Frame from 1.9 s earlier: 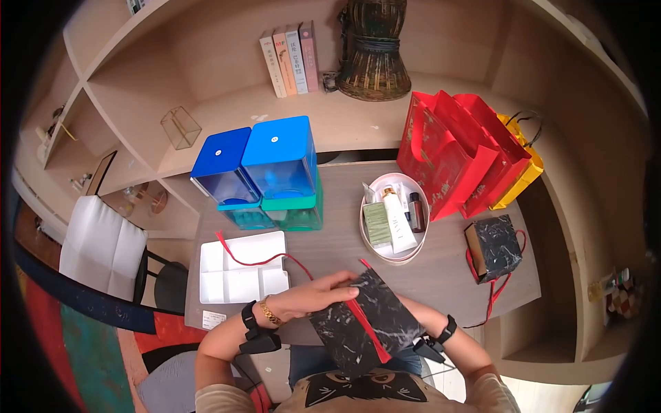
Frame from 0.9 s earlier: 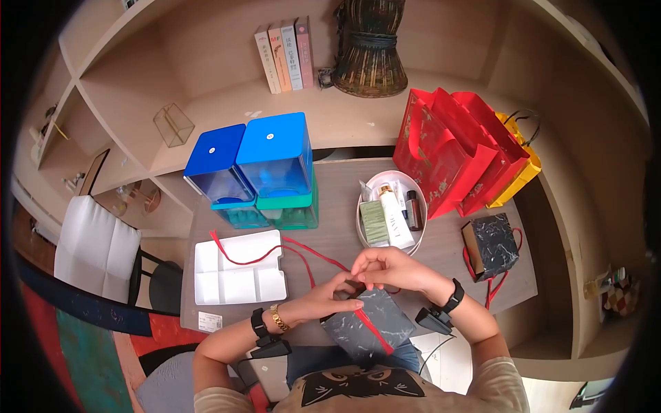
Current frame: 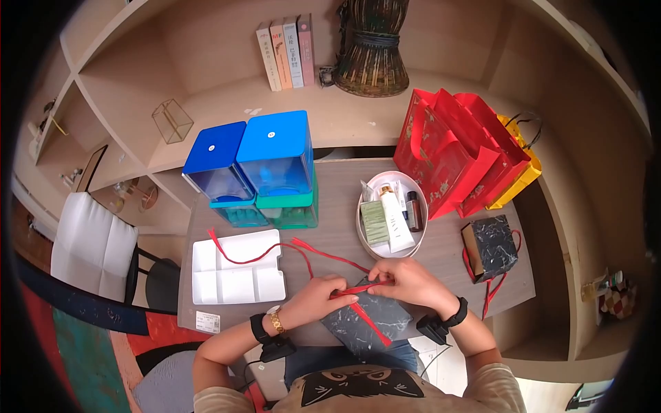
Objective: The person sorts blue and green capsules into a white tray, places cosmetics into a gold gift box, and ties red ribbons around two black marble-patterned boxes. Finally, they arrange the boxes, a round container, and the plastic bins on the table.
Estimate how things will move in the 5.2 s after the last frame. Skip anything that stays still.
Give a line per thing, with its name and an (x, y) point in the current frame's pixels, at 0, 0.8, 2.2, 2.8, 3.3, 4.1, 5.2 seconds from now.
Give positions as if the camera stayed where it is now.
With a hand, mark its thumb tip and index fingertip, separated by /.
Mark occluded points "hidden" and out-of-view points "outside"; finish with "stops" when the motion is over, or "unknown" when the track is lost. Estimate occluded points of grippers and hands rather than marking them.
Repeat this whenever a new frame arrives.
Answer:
red ribbon: (358, 308) (354, 305) (358, 290) (345, 302) (336, 283) stops
left hand: (355, 301)/(338, 296) (340, 299)/(337, 293) (355, 325)/(353, 298) (351, 279)/(346, 279) (327, 244)/(323, 255) (322, 239)/(323, 245) (346, 286)/(340, 289)
right hand: (375, 292)/(377, 280) (370, 304)/(368, 298) (379, 276)/(375, 285) (355, 269)/(352, 252) (347, 304)/(348, 302) (336, 279)/(329, 273) (332, 267)/(329, 271)

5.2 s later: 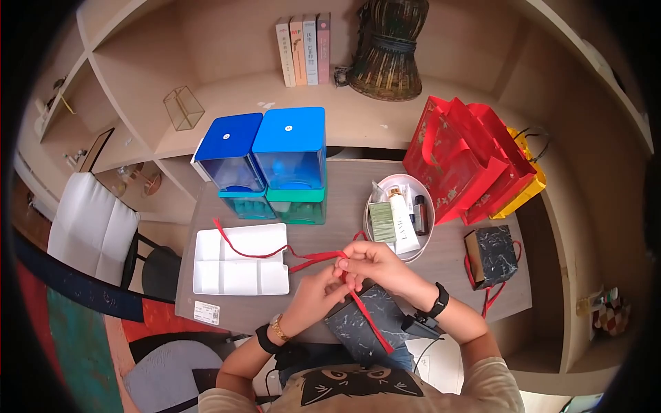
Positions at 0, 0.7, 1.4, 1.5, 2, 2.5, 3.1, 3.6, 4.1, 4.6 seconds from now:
red ribbon: (346, 279) (330, 248) (358, 267) (357, 316) (375, 307) (353, 279) (334, 291) (343, 277) (324, 288) (353, 295)
left hand: (353, 284)/(347, 286) (264, 221)/(279, 219) (367, 275)/(367, 253) (370, 280)/(370, 250) (368, 308)/(362, 257) (346, 289)/(343, 274) (306, 268)/(306, 259) (261, 250)/(258, 251) (284, 305)/(279, 304) (382, 366)/(397, 356)
right hand: (342, 263)/(338, 267) (354, 259)/(350, 259) (352, 293)/(344, 284) (348, 294)/(341, 283) (365, 265)/(351, 275) (368, 267)/(352, 274) (368, 331)/(367, 313) (376, 317)/(378, 310) (344, 294)/(347, 291) (344, 291)/(345, 291)

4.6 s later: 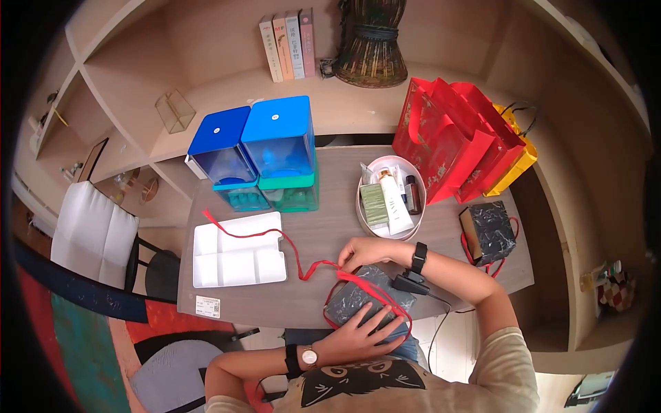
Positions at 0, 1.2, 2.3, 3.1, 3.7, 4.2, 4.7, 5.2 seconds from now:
large black marble-patterned box: (369, 301) (358, 306) (364, 295) (384, 282) (354, 312) (346, 302) (343, 310) (330, 311)
red ribbon: (349, 277) (357, 276) (365, 284) (326, 313) (370, 294) (347, 301) (342, 307) (329, 310)
left hand: (384, 348)/(398, 336) (354, 350)/(362, 349) (332, 319)/(339, 309) (241, 273)/(253, 280) (360, 272)/(374, 263) (347, 251)/(368, 259) (351, 284)/(368, 272) (349, 292)/(368, 281)
right hand: (340, 274)/(342, 274) (396, 293)/(398, 290) (390, 301)/(375, 277) (413, 287)/(395, 274) (389, 307)/(367, 288) (373, 303)/(358, 288) (372, 315)/(362, 302) (384, 292)/(387, 269)

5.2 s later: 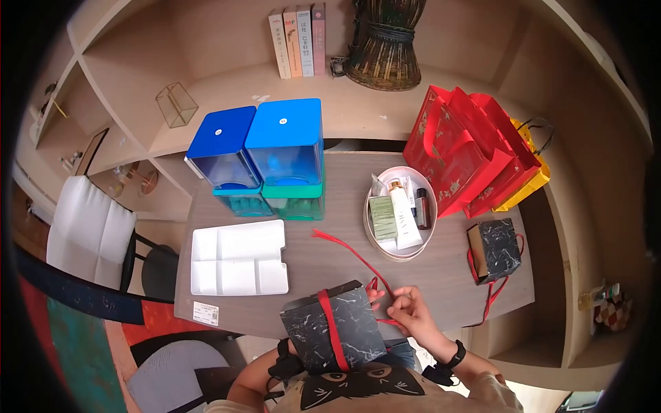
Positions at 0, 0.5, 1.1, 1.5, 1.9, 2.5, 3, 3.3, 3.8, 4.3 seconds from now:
large black marble-patterned box: (334, 328) (332, 330) (330, 330) (336, 334) (334, 334) (335, 336) (325, 333) (324, 332) (325, 333) (321, 322)
red ribbon: (333, 327) (332, 328) (393, 303) (407, 309) (379, 307) (386, 311) (407, 302) (421, 300) (382, 308) (355, 315)
left hand: (355, 312)/(374, 300) (349, 313)/(368, 301) (346, 312)/(366, 302) (354, 319)/(375, 310) (302, 337)/(321, 327) (285, 344)/(303, 333) (281, 343)/(299, 333) (282, 344)/(300, 334) (284, 341)/(301, 332) (327, 301)/(347, 295)
right hand: (389, 310)/(393, 286) (377, 310)/(393, 270) (416, 284)/(419, 286) (422, 255)/(421, 249) (354, 268)/(356, 260) (369, 236)/(359, 254) (505, 239)/(495, 233) (526, 260)/(535, 259) (410, 319)/(411, 280) (369, 351)/(355, 337)

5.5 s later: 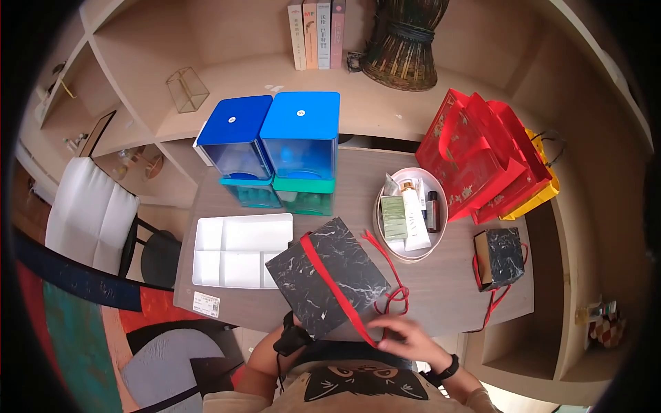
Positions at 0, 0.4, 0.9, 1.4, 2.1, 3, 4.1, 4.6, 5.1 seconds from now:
large black marble-patterned box: (327, 277) (350, 277) (397, 257) (405, 248) (405, 255) (368, 284) (377, 298) (373, 295) (363, 281)
red ribbon: (339, 293) (343, 284) (412, 248) (425, 236) (354, 263) (407, 271) (404, 283) (395, 285) (384, 286)
left hand: (314, 310)/(335, 305) (339, 273)/(357, 269) (342, 291)/(344, 279) (310, 318)/(300, 280) (313, 318)/(320, 311) (398, 341)/(413, 318) (337, 259)/(334, 255) (328, 269)/(332, 255) (349, 333)/(349, 336)
right hand: (381, 344)/(375, 320) (395, 282)/(388, 258) (451, 261)/(437, 234) (462, 245)/(443, 221) (451, 258)/(432, 238) (402, 289)/(403, 266) (424, 300)/(409, 277) (421, 298)/(407, 276) (402, 288)/(395, 269)

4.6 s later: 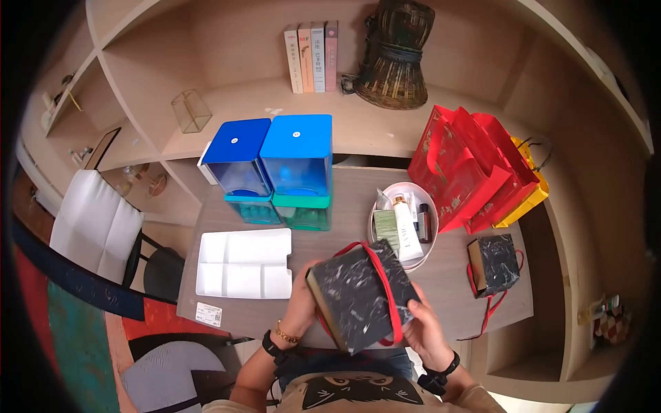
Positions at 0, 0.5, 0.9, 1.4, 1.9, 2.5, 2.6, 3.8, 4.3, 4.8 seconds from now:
large black marble-patterned box: (364, 296) (353, 283) (338, 281) (330, 279) (334, 279) (327, 281) stops
red ribbon: (387, 291) (378, 294) (358, 298) (349, 301) (347, 301) (343, 311) (343, 311) (340, 300) (338, 300) (342, 296)
left hand: (324, 278)/(327, 265) (345, 340)/(346, 344) (343, 347)/(344, 351) (347, 361)/(344, 361) (349, 368)/(345, 366) (357, 374)/(349, 367) (357, 371)/(348, 365) (338, 313)/(344, 312) (339, 314)/(339, 325) (343, 309)/(345, 321)
right hand: (411, 301)/(399, 282) (393, 293)/(387, 277) (374, 293)/(379, 272) (369, 287)/(368, 272) (371, 287)/(369, 273) (351, 315)/(349, 299) (350, 317)/(348, 300) (344, 316)/(341, 310) (342, 303)/(341, 310) (342, 298)/(340, 301)

